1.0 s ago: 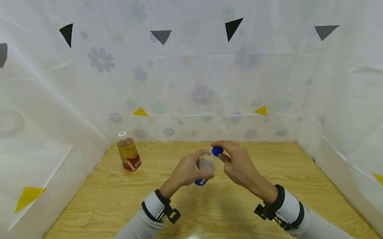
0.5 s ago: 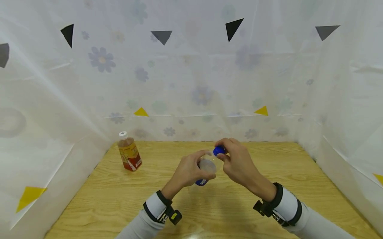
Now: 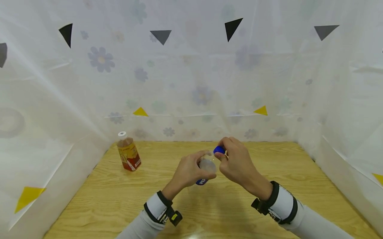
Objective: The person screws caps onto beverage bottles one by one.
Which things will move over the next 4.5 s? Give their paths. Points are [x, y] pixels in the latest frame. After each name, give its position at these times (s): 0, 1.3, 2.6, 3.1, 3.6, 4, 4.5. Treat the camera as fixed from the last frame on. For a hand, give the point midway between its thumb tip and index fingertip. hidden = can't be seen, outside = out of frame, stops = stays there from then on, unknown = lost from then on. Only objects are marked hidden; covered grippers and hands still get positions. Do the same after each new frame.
blue bottle cap: [220, 151] [220, 153] [221, 153] [222, 153] [220, 152] [214, 143] hidden
left hand: [216, 164] [216, 166] [217, 166] [217, 166] [216, 166] [211, 157] unknown

